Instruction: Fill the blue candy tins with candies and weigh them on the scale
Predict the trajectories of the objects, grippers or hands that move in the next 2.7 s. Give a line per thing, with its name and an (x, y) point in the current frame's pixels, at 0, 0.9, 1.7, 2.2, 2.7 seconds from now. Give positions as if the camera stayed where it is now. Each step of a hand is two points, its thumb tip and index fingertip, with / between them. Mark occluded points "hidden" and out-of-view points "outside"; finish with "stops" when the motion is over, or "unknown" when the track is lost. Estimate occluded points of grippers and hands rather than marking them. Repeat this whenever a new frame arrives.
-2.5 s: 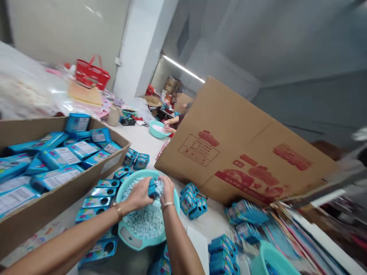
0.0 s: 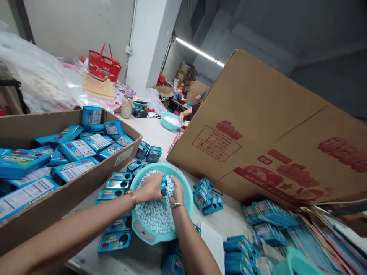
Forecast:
pair of blue candy tins: (164, 185) (166, 181) (169, 176) (167, 185) (163, 194)
left hand: (159, 192)/(163, 180) (166, 187)/(166, 172) (168, 188)/(170, 174) (169, 197)/(167, 174) (162, 204)/(168, 180)

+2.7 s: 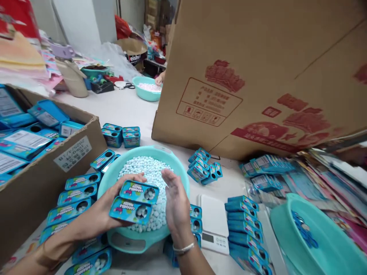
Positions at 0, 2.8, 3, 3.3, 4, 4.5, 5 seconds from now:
pair of blue candy tins: (135, 202) (156, 202) (158, 205) (156, 203) (144, 204) (147, 200) (153, 200)
right hand: (177, 177)/(165, 172) (164, 215)/(160, 180) (167, 217)/(163, 183) (166, 214)/(162, 181) (153, 215)/(149, 180) (156, 211)/(153, 177) (159, 211)/(158, 178)

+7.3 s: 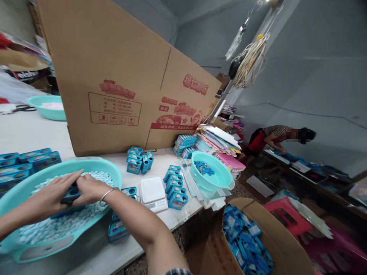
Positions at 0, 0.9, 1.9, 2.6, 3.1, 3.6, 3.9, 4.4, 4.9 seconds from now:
pair of blue candy tins: (71, 195) (64, 197) hidden hidden (63, 198) (55, 196) (62, 200) (79, 254) (100, 268)
left hand: (69, 196)/(83, 172) (66, 202)/(64, 183) unknown
right hand: (71, 210)/(72, 182) (118, 162)/(127, 153) (151, 187)/(160, 173) (161, 191)/(170, 179) (161, 189)/(169, 178) (137, 197)/(138, 186) (140, 198)/(141, 189) (105, 273)/(98, 247) outside

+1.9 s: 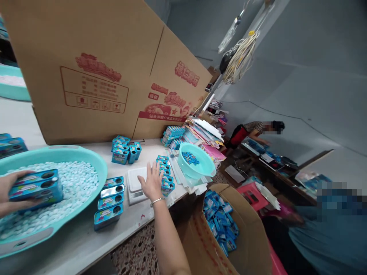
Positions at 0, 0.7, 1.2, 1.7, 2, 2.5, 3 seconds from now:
pair of blue candy tins: hidden hidden (34, 191) (23, 188) (34, 193) (62, 245) (87, 254)
right hand: (139, 176)/(148, 163) (149, 180)/(158, 168) (149, 178)/(158, 167) (124, 186)/(125, 175) (128, 187)/(128, 179) (94, 257)/(86, 235) (95, 261)/(91, 262)

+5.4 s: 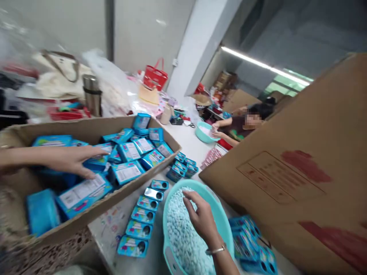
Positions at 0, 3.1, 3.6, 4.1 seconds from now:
pair of blue candy tins: hidden (197, 237) (199, 216) (200, 202)
left hand: (92, 170)/(101, 153) (204, 256)/(198, 211) unknown

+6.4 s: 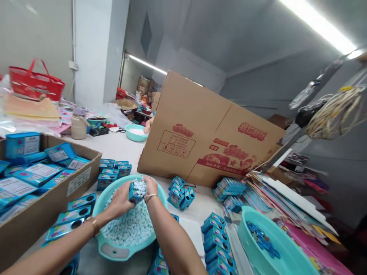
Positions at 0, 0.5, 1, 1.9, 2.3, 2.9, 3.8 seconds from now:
pair of blue candy tins: (135, 192) (135, 193) (136, 195) (135, 196) (122, 196) (122, 196) (136, 200)
right hand: (144, 177)/(144, 177) (142, 179)/(142, 179) (144, 178)/(142, 180) (153, 179)/(141, 181) (141, 197)/(141, 191) (149, 188)/(149, 191) (152, 179)/(144, 183)

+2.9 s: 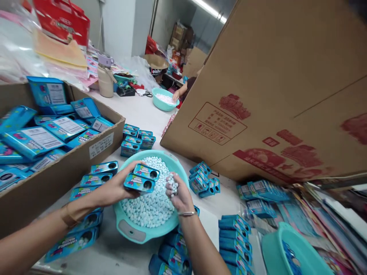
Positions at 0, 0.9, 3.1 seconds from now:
pair of blue candy tins: (142, 179) (157, 185) hidden
left hand: (142, 193)/(146, 162) (155, 197)/(163, 172) outside
right hand: (172, 174)/(172, 175) (179, 166)/(167, 166) (178, 156)/(179, 145)

